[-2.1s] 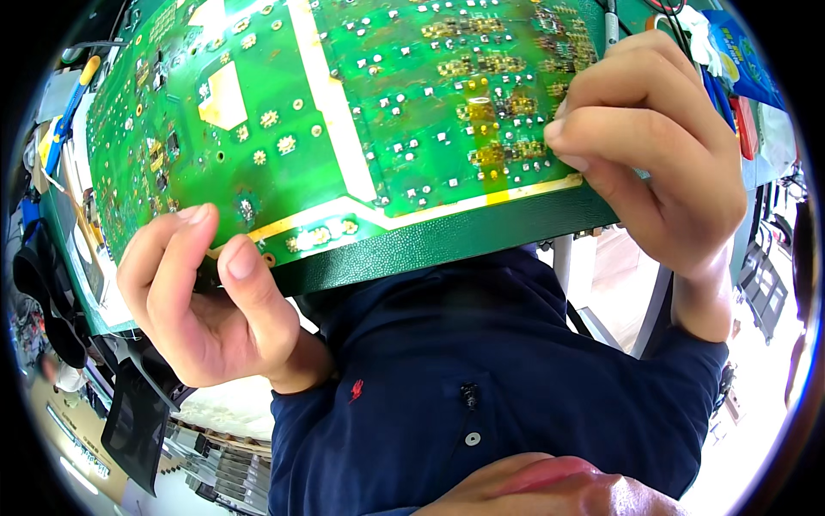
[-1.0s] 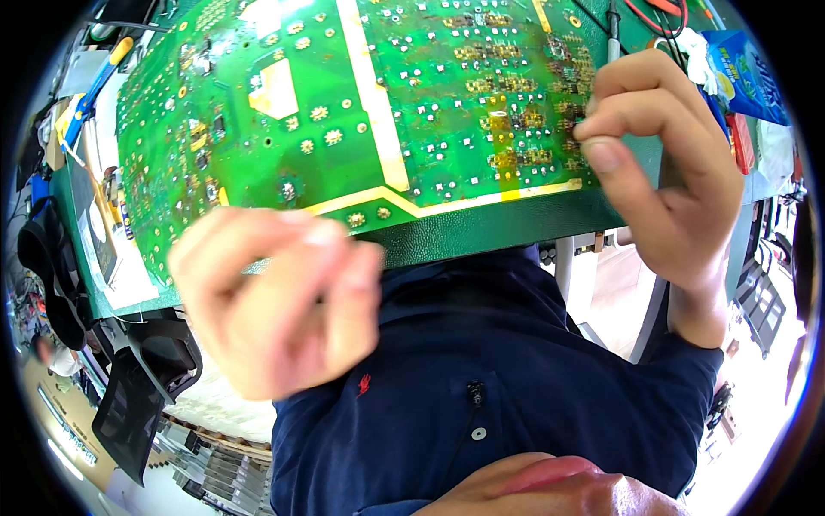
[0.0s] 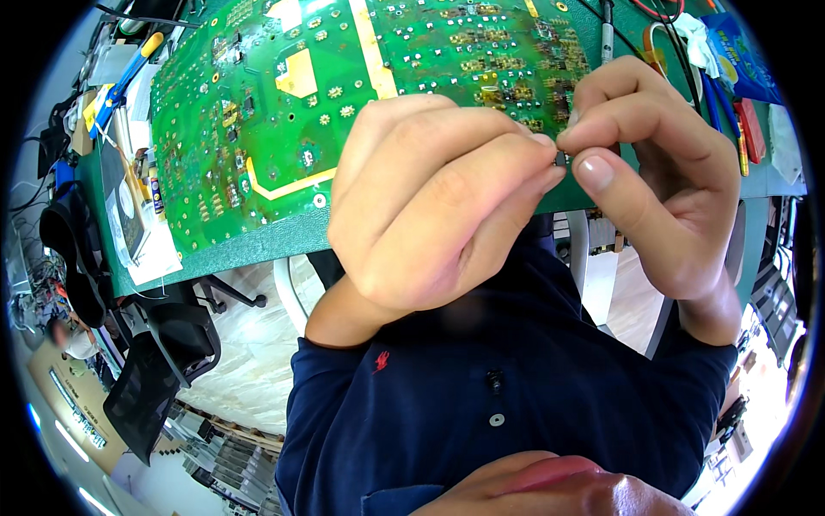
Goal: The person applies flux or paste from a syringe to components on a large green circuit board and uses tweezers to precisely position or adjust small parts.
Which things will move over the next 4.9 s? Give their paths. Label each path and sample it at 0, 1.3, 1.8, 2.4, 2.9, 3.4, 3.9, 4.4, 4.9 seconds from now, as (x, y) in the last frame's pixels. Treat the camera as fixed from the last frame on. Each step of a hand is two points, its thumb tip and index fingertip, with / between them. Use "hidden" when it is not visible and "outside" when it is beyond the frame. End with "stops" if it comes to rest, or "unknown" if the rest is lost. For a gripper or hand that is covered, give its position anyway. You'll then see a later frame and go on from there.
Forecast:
left hand: (527, 151)/(531, 136) (508, 144)/(529, 133) stops
right hand: (588, 176)/(577, 147) (576, 168)/(568, 142) (581, 169)/(573, 142) (583, 171)/(572, 144) (585, 170)/(573, 143) (628, 123)/(618, 94) (597, 110)/(593, 88) (607, 104)/(593, 79) (613, 107)/(599, 82)

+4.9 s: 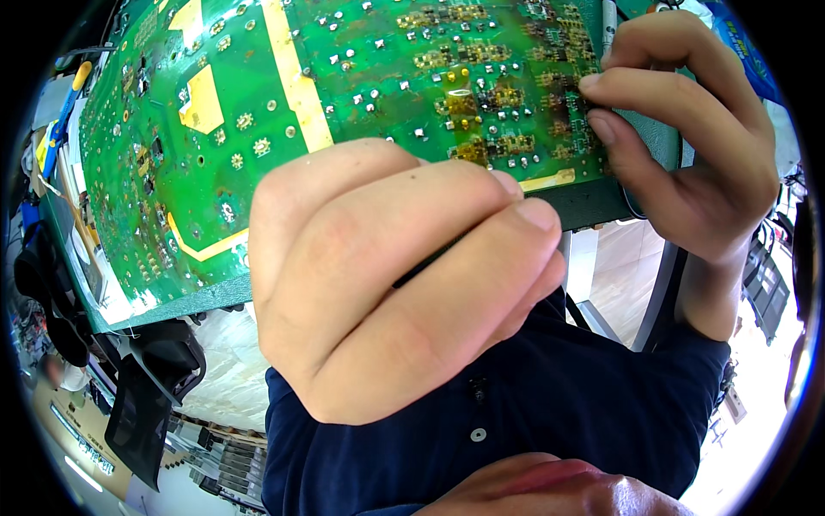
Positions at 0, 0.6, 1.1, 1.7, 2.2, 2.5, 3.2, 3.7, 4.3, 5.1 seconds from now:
left hand: (526, 251)/(527, 199) (539, 259)/(533, 209) (531, 257)/(533, 209) (532, 258)/(535, 210) (534, 261)/(535, 210) (532, 267)/(533, 207) (512, 267)/(528, 215) (525, 255)/(513, 217) (513, 184)/(516, 181) (79, 238)/(73, 224)

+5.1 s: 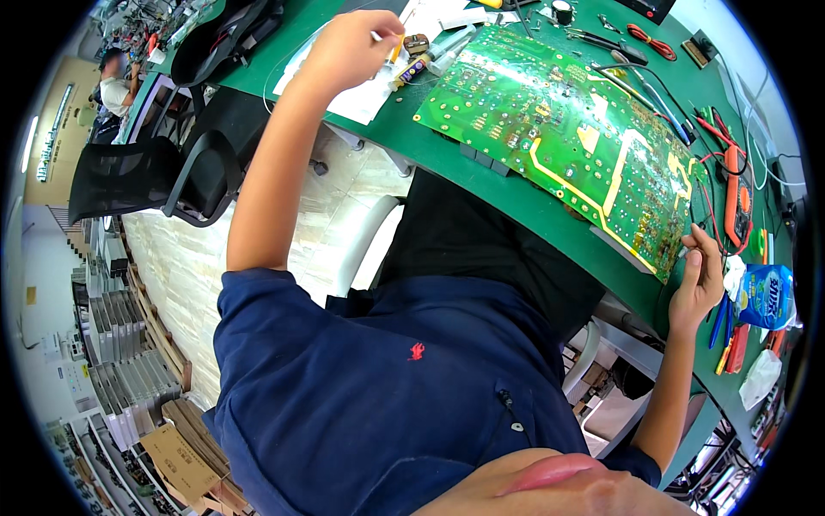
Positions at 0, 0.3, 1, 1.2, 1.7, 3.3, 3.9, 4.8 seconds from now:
gray paste syringe: (450, 55) (457, 42) (422, 57) (420, 59) (494, 66) (658, 248) (660, 238) (625, 265)
black tweezers: (717, 281) (717, 281) (717, 281) (717, 281) (724, 279) (732, 306) (734, 292) (678, 285)
left hand: (395, 41)/(400, 32) (442, 60)/(456, 45) (416, 61)/(422, 47) (416, 63)/(415, 53) (483, 87)/(490, 67) (671, 281)/(664, 234) (676, 275)/(679, 225) (619, 268)/(618, 249)
right hand: (696, 250)/(695, 228) (693, 249)/(692, 230) (754, 261)/(742, 236) (775, 266)/(768, 243) (727, 271)/(733, 267) (732, 330)/(740, 289) (758, 315)/(750, 264) (678, 301)/(686, 278)

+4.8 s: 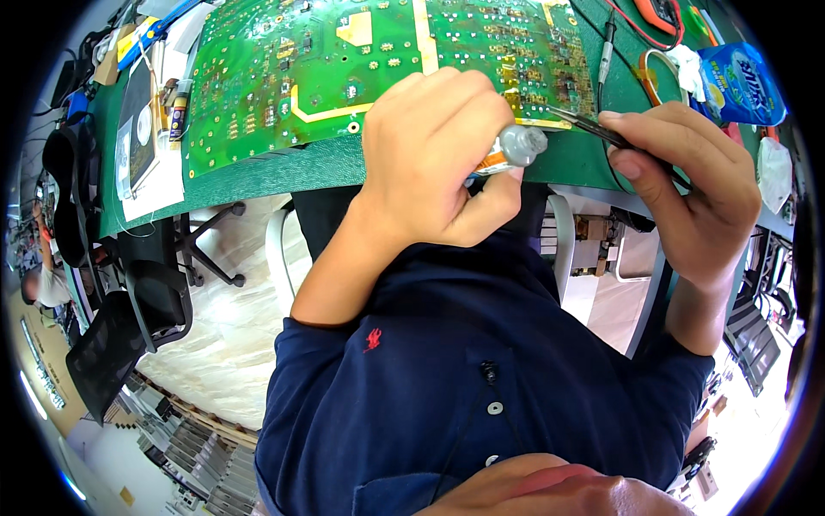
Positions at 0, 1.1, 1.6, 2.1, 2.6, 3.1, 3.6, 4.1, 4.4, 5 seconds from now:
gray paste syringe: (512, 148) (512, 155) (503, 160) (511, 162) (513, 161) (511, 161) (480, 186) (478, 205) (479, 198) (489, 186)
black tweezers: (612, 137) (597, 156) (657, 91) (607, 152) (606, 159) (640, 137) (644, 99) (649, 81) (671, 97) (668, 127)
left hand: (507, 157)/(488, 134) (508, 160)/(485, 137) (505, 162)/(483, 142) (507, 160)/(490, 138) (510, 161)/(489, 138) (512, 159)/(491, 140) (508, 169)/(487, 146) (517, 175)/(488, 154) (511, 167)/(490, 151) (512, 169)/(489, 142)
right hand: (627, 157)/(620, 119) (624, 174)/(608, 138) (668, 120)/(660, 77) (617, 178)/(603, 128) (612, 186)/(599, 134) (640, 159)/(627, 107) (648, 120)/(644, 90) (661, 109)/(655, 67) (695, 116)/(675, 83) (677, 148)/(654, 94)

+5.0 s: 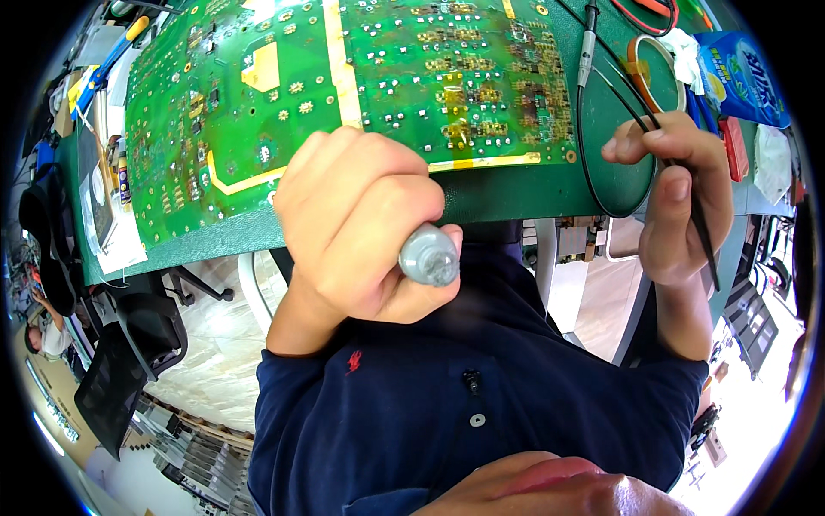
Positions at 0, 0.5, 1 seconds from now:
gray paste syringe: (428, 255) (416, 299) (418, 303)
black tweezers: (668, 161) (606, 170) (599, 170)
left hand: (458, 227)/(426, 199) (456, 247)/(429, 210) (465, 249)/(434, 211)
right hand: (676, 185)/(649, 106) (609, 193)/(592, 139) (600, 192)/(580, 141)

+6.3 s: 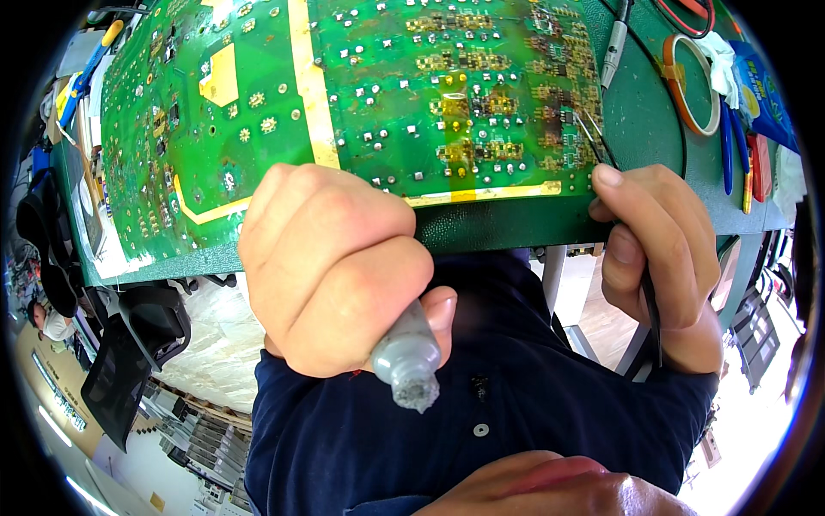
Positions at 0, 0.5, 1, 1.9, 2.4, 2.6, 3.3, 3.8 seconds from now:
gray paste syringe: (407, 355) (409, 355) (410, 354) (412, 351) (412, 350) (417, 349) (440, 317) (486, 250)
black tweezers: (628, 209) (632, 210) (630, 209) (635, 215) (630, 238) (637, 231) (651, 240) (724, 276)
right hand: (627, 212)/(611, 169) (631, 216)/(616, 166) (630, 212)/(613, 168) (631, 220)/(619, 171) (613, 241)/(630, 204) (625, 226)/(646, 192) (618, 252)/(642, 211) (723, 329)/(710, 207)

